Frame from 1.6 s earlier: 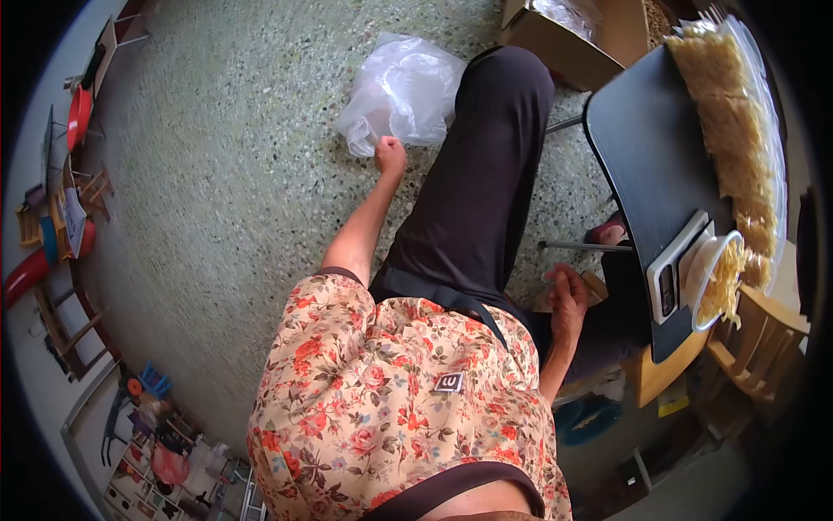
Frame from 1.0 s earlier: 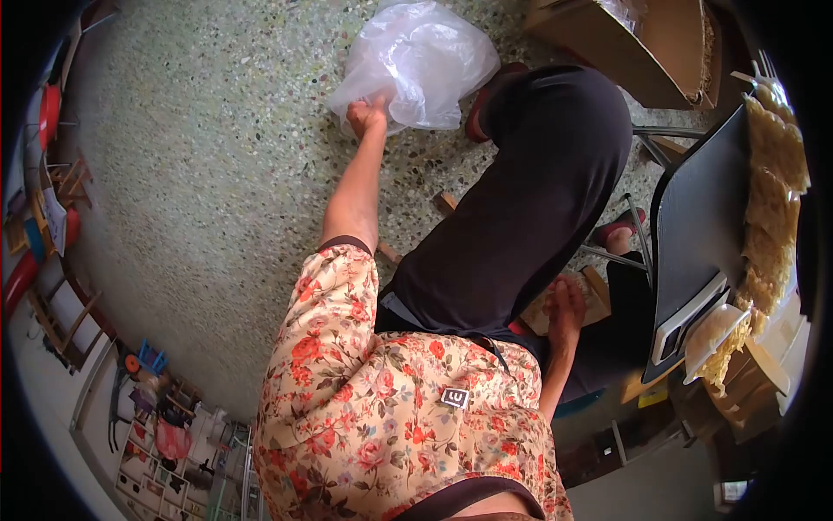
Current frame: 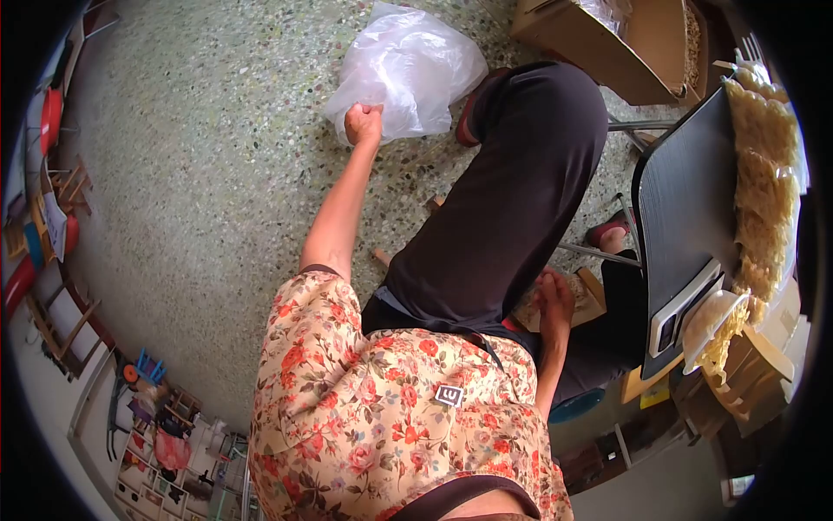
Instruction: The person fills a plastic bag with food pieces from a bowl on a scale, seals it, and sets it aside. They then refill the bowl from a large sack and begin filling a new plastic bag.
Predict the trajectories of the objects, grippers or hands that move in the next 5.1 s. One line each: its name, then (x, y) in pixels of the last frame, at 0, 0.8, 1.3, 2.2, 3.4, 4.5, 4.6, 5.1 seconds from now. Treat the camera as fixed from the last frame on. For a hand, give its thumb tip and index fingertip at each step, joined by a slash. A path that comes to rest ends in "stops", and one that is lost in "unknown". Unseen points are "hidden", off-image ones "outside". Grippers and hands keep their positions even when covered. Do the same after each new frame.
small clear zip bag: hidden (349, 137) (582, 323) (594, 359) (592, 345) (588, 343) (590, 352) (582, 338)
left hand: (380, 109)/(372, 113) (325, 125)/(345, 116) (589, 289)/(592, 286) (597, 365)/(616, 372) (578, 352)/(592, 356) (576, 338)/(588, 342) (575, 338)/(588, 343) (569, 331)/(580, 337)
right hand: (549, 276)/(543, 269) (555, 279)/(548, 271) (581, 379)/(596, 317) (590, 349)/(591, 344) (610, 334)/(600, 328) (608, 353)/(622, 352) (578, 370)/(603, 358) (580, 345)/(586, 345)

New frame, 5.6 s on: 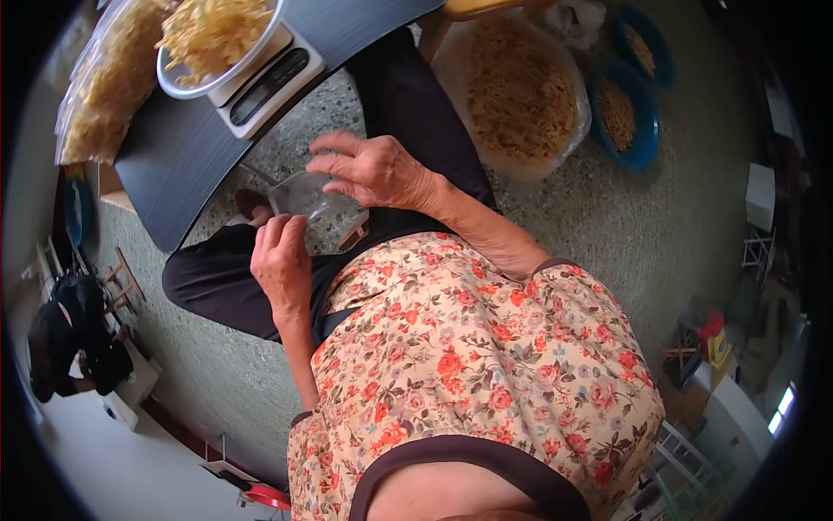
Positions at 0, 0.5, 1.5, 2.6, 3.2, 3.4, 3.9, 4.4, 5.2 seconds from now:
small clear zip bag: (312, 211) (320, 184) (310, 192) (327, 203) (321, 204) (296, 199) (325, 197) (306, 208) (315, 218)
handful of yellow dried food pieces: hidden hidden (510, 130) outside hidden hidden hidden hidden hidden
left hand: (298, 233)/(303, 219) (311, 207)/(313, 201) (315, 211)/(320, 200) (315, 208)/(317, 208) (314, 205)/(309, 205) (292, 207)/(288, 205) (319, 234)/(317, 218) (306, 231)/(305, 220) (301, 233)/(301, 226)
right hand: (327, 184)/(322, 172) (510, 132)/(510, 132) (521, 128)/(523, 127) outside outside (274, 51)/(278, 44) (311, 160)/(310, 150) (313, 205)/(300, 181) (324, 212)/(325, 205)

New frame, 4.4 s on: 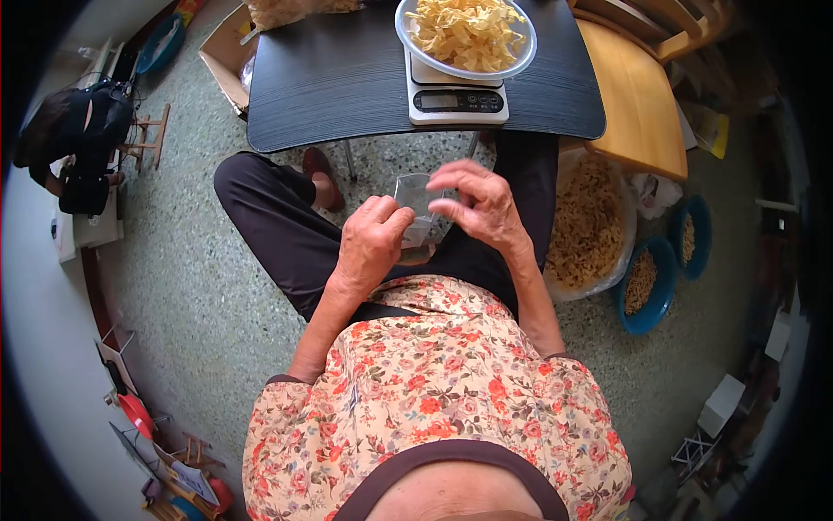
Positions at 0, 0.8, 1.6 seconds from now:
small clear zip bag: (416, 208) (416, 221) (416, 227)
right hand: (433, 211)/(434, 185) (426, 222)/(430, 217) (428, 220)/(432, 217)

